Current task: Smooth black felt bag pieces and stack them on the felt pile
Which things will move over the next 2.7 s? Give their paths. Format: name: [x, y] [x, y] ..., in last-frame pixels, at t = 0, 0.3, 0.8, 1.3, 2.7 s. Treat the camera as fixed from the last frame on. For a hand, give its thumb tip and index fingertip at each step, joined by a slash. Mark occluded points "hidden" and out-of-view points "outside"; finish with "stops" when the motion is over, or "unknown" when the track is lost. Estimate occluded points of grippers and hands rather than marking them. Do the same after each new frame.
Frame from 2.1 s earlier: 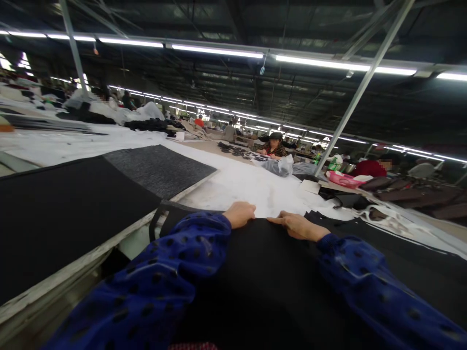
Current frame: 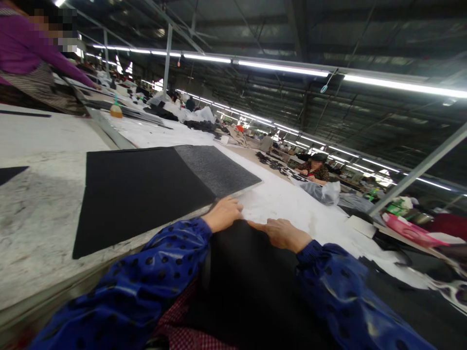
black felt bag piece with handles: [252, 290] [271, 291] [293, 294] [350, 317] [322, 323]
left hand: [239, 217]/[241, 221] [239, 213]/[241, 217] [243, 207]/[246, 209] [281, 239]/[285, 241] [252, 229]/[256, 236]

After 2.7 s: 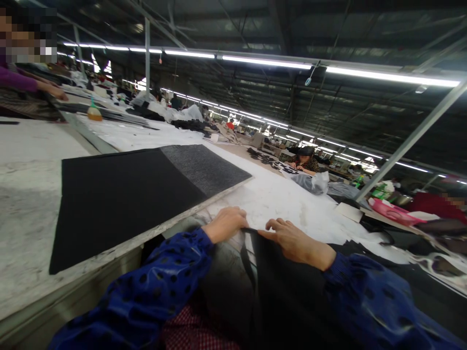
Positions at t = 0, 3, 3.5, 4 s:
black felt bag piece with handles: [314, 306] [357, 259] stops
black felt bag piece with handles: [131, 194] [135, 190] [139, 188] [114, 183]
left hand: [243, 224]/[247, 231] [179, 186]/[182, 186] [164, 177]/[164, 177] [84, 149]/[84, 151]

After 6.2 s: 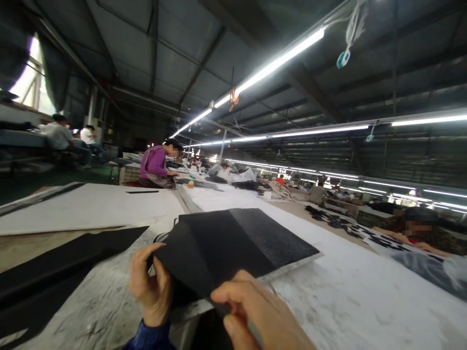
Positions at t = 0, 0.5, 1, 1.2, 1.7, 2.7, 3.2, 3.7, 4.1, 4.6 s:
black felt bag piece with handles: [208, 255] [314, 345] outside outside outside outside outside outside outside outside
left hand: [160, 252]/[163, 246] [236, 302]/[241, 300] [312, 313]/[316, 315] outside/[324, 349] outside unknown

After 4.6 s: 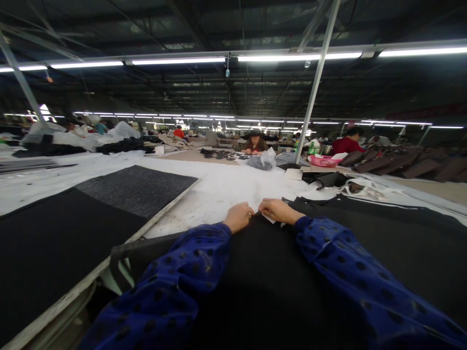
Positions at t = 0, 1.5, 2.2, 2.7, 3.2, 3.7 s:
black felt bag piece with handles: [263, 284] [263, 281] [251, 281] [245, 281] [237, 282] [217, 292]
left hand: [250, 215]/[255, 216] [250, 217]/[256, 217] [222, 225]/[228, 230] [217, 226]/[224, 228] [208, 230]/[215, 233] [176, 239]/[184, 244]
right hand: [264, 211]/[260, 212] [264, 215]/[254, 216] [265, 219]/[247, 218] [263, 219]/[245, 221] [256, 223]/[235, 224] [240, 227]/[215, 228]

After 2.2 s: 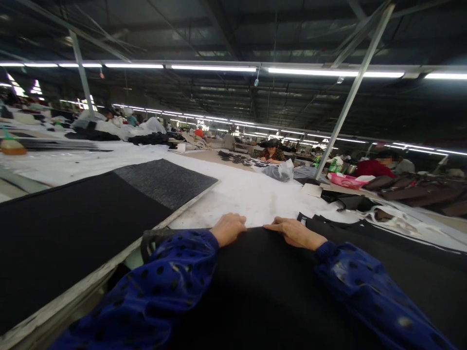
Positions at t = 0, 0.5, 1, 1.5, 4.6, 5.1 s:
black felt bag piece with handles: [263, 292] [256, 290] [250, 289] [231, 295] [230, 258] [238, 276]
left hand: [240, 229]/[244, 235] [235, 230]/[241, 233] [226, 231]/[232, 236] [198, 234]/[204, 240] [171, 233]/[182, 235] [174, 232]/[184, 234]
right hand: [283, 231]/[263, 227] [281, 231]/[260, 229] [274, 234]/[252, 231] [258, 235]/[232, 231] [274, 227]/[270, 226] [286, 231]/[279, 223]

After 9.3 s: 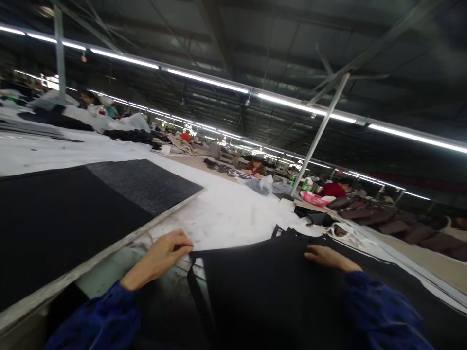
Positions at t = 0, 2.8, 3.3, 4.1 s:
black felt bag piece with handles: [285, 297] [282, 246] stops
black felt bag piece with handles: [55, 219] outside outside [14, 221]
left hand: [192, 246]/[191, 253] [107, 218]/[112, 221] [117, 215]/[113, 218] [117, 217]/[120, 221]
right hand: [307, 251]/[305, 248] [238, 205]/[232, 201] [146, 212]/[149, 203] [154, 212]/[153, 203]

